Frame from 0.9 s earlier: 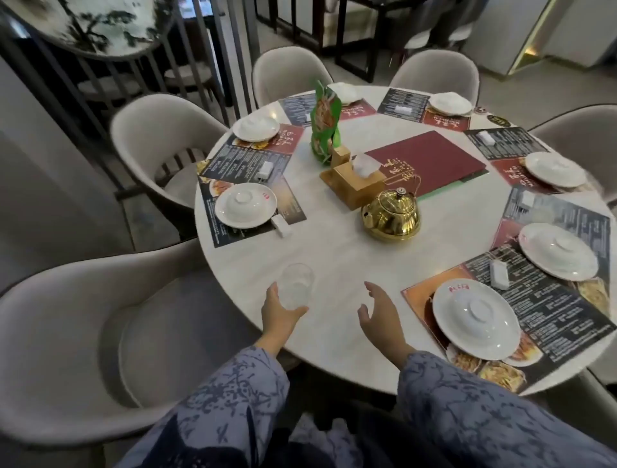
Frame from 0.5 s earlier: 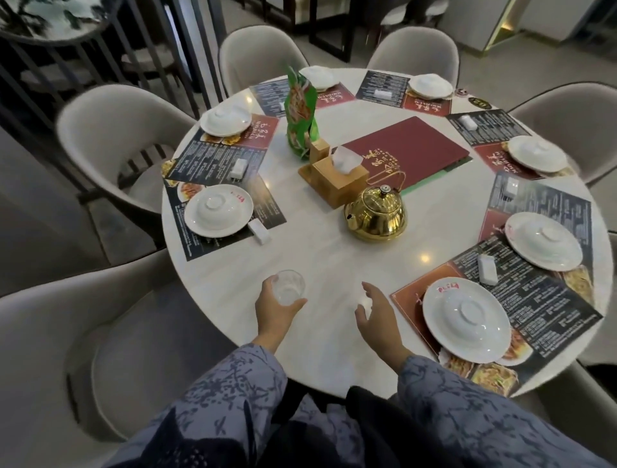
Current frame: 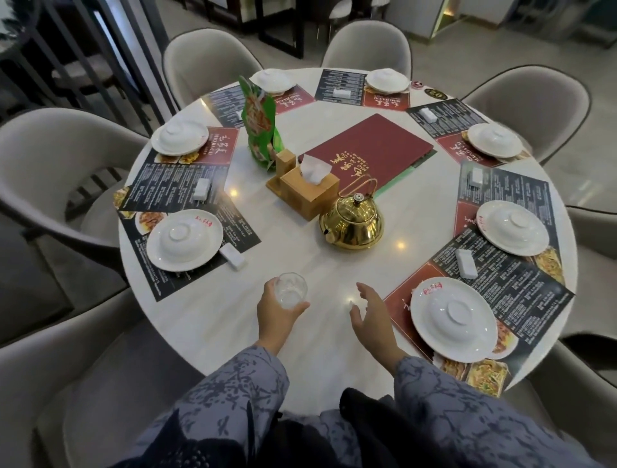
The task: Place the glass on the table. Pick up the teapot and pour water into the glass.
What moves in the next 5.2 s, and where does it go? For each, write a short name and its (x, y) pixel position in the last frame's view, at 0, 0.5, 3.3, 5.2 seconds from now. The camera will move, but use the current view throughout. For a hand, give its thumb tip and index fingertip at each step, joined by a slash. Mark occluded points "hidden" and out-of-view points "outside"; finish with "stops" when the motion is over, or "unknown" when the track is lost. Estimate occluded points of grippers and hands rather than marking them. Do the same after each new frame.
gold metal teapot: (353, 221) (353, 221) (347, 240) (351, 232)
left hand: (311, 303)/(280, 278) (309, 302)/(282, 279) (372, 285)/(344, 253) (371, 278)/(359, 264)
right hand: (354, 306)/(358, 285) (362, 191)/(368, 170) (303, 247)/(300, 233) (292, 248)/(288, 232)

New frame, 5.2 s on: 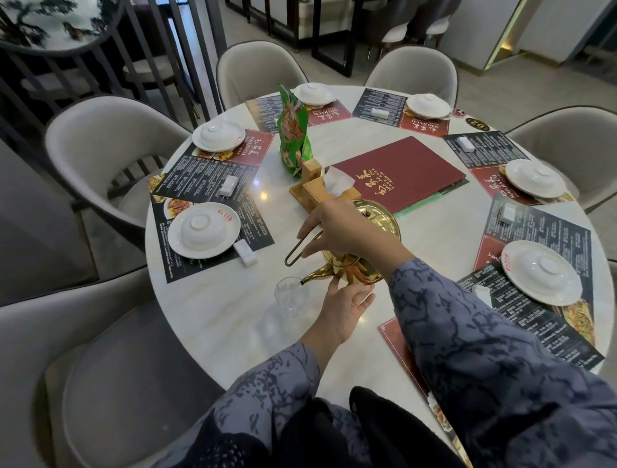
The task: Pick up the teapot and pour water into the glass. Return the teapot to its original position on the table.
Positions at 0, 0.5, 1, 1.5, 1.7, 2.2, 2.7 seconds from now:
gold metal teapot: (361, 247) (361, 248) (359, 262) (364, 248) (367, 237) (374, 233) (375, 232)
left hand: (373, 297)/(364, 280) (366, 294)/(363, 276) (363, 302)/(351, 289) (375, 288)/(347, 266) (379, 274)/(346, 257) (385, 266)/(350, 254) (388, 268)/(357, 254)
right hand: (296, 251)/(295, 235) (297, 252)/(296, 234) (314, 253)/(313, 237) (379, 224)/(368, 216) (388, 215)/(379, 207) (393, 214)/(387, 203) (390, 216)/(382, 196)

